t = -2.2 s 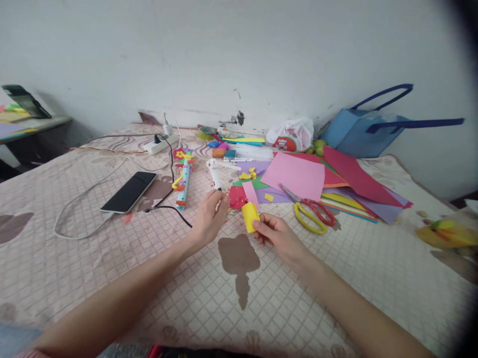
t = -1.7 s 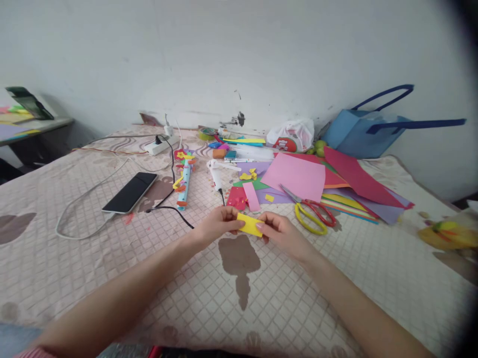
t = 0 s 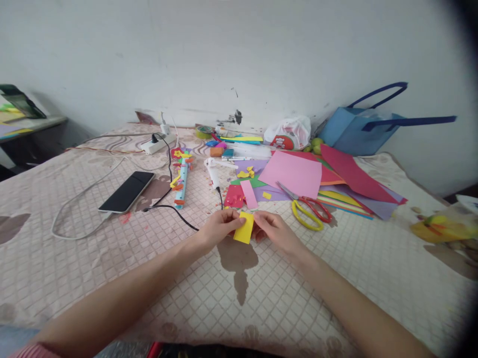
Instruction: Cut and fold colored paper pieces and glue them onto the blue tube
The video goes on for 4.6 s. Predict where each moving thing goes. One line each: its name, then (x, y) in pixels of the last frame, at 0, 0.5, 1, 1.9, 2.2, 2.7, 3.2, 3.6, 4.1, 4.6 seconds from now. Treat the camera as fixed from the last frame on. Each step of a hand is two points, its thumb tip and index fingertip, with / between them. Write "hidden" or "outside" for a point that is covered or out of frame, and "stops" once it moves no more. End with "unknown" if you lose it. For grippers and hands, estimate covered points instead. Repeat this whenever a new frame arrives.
yellow paper piece: (244, 228) (237, 229) (241, 218) (239, 217) (244, 218) (256, 223) (252, 210) (249, 208) (230, 187) (227, 183)
scissors with red and yellow handles: (305, 206) (305, 206) (305, 206) (313, 197) (289, 201) (282, 203) (284, 206) (277, 210) (256, 247) (251, 248)
left hand: (248, 219)/(241, 226) (249, 218)/(241, 222) (247, 219)/(244, 223) (244, 217)/(240, 222) (250, 219)/(245, 224) (258, 211)/(256, 222) (254, 206)/(249, 212) (251, 209)/(245, 213) (231, 193)/(230, 193) (227, 188)/(227, 189)
right hand: (254, 216)/(251, 228) (241, 238)/(245, 243) (258, 221)/(259, 229) (309, 200)/(314, 200) (272, 207)/(276, 208) (263, 211)/(270, 208) (265, 209)/(269, 210) (258, 215)/(264, 216) (264, 228)/(241, 255) (258, 234)/(236, 261)

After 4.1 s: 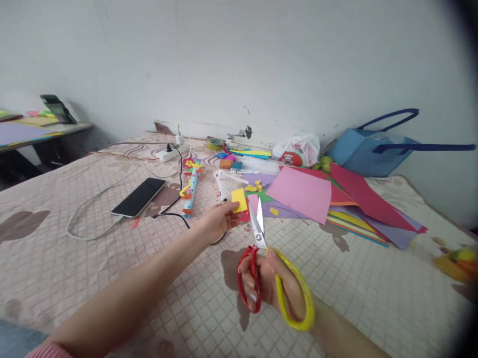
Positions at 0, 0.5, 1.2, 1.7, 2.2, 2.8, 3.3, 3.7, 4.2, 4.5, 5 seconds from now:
left hand: (239, 205)/(238, 205) (235, 201)/(235, 202) (235, 201)/(236, 202) (235, 201)/(237, 202) (244, 207)/(244, 207) (246, 213)/(246, 212) (244, 213)/(244, 213) (244, 214)/(243, 213) (243, 215)/(243, 214) (244, 215)/(244, 215) (248, 221)/(248, 220)
right hand: (272, 246)/(247, 273) (266, 251)/(242, 279) (265, 248)/(244, 277) (264, 248)/(245, 278) (264, 245)/(245, 273) (266, 246)/(248, 273) (265, 247)/(254, 277) (263, 248)/(256, 278) (265, 250)/(254, 281) (265, 251)/(252, 280) (266, 248)/(254, 276)

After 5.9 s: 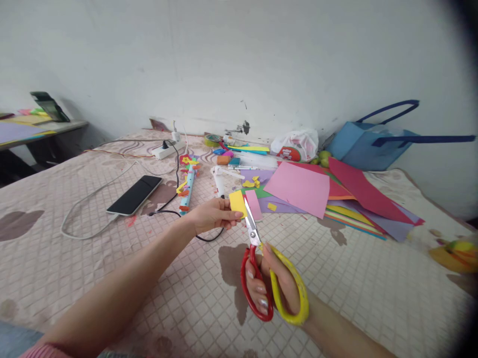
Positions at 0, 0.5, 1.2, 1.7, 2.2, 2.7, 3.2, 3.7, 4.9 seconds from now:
yellow paper piece: (238, 204) (240, 207) (242, 211) (243, 215) (243, 214) (243, 221) (251, 231) (244, 215) hidden
scissors with red and yellow handles: (264, 263) (264, 262) (264, 262) (264, 262) (266, 258) (304, 212) (323, 218) stops
narrow yellow paper strip: hidden hidden hidden hidden hidden (249, 222) (258, 237) (280, 195) (282, 196)
left hand: (243, 216)/(244, 216) (246, 222)/(246, 219) (248, 227)/(248, 224) (248, 229)/(247, 227) (248, 229)/(247, 227) (250, 233)/(245, 233) (256, 245)/(254, 246) (248, 219)/(244, 224) (271, 254)/(261, 262)
right hand: (263, 244)/(252, 273) (264, 244)/(253, 274) (265, 242)/(252, 273) (267, 241)/(253, 272) (267, 238)/(256, 271) (296, 213)/(308, 216) (269, 225)/(266, 228) (286, 195)/(289, 196) (286, 222)/(282, 215)

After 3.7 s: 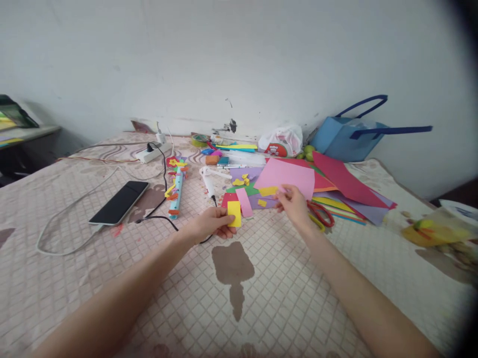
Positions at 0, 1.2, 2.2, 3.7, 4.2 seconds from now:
yellow paper piece: (235, 214) hidden (254, 231) (254, 225) (248, 223)
left hand: (239, 218)/(235, 223) (262, 250)/(254, 258) (253, 233)/(248, 236) (251, 227)/(246, 229) (249, 225)/(243, 220)
right hand: (274, 191)/(277, 192) (275, 217)/(271, 210) (256, 228)/(256, 229) (254, 229)/(256, 233) (248, 220)/(250, 227)

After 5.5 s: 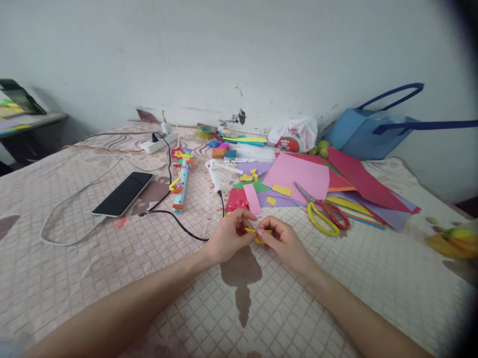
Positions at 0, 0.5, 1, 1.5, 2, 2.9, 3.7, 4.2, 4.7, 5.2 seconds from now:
yellow paper piece: (257, 235) (260, 234) (260, 234) (260, 237) (260, 234) (261, 242) (263, 238) (263, 241) (262, 244) (262, 235)
left hand: (258, 235)/(257, 221) (261, 227)/(255, 231) (260, 229)/(255, 231) (261, 231)/(255, 233) (252, 214)/(255, 229) (260, 226)/(253, 236) (267, 249)/(259, 248) (265, 236)/(255, 242) (261, 230)/(253, 238) (259, 226)/(252, 234)

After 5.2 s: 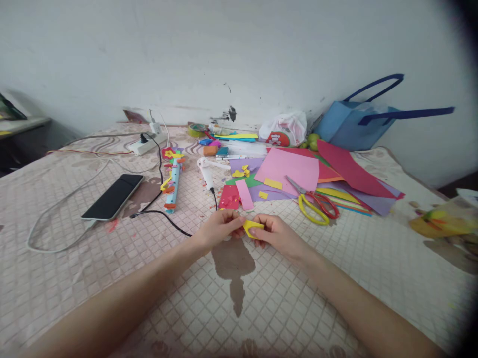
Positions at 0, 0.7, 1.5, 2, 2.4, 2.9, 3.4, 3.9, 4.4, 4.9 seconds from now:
yellow paper piece: (252, 228) (251, 223) (251, 218) (252, 220) (252, 223) (250, 221) (252, 219) (251, 219) (252, 227) (255, 229)
left hand: (249, 219)/(244, 228) (250, 229)/(243, 229) (246, 218)/(242, 222) (246, 220)/(243, 223) (249, 223)/(245, 223) (245, 215)/(244, 222) (250, 224)/(246, 227) (249, 223)/(243, 228) (254, 232)/(251, 233) (251, 222)/(247, 233)

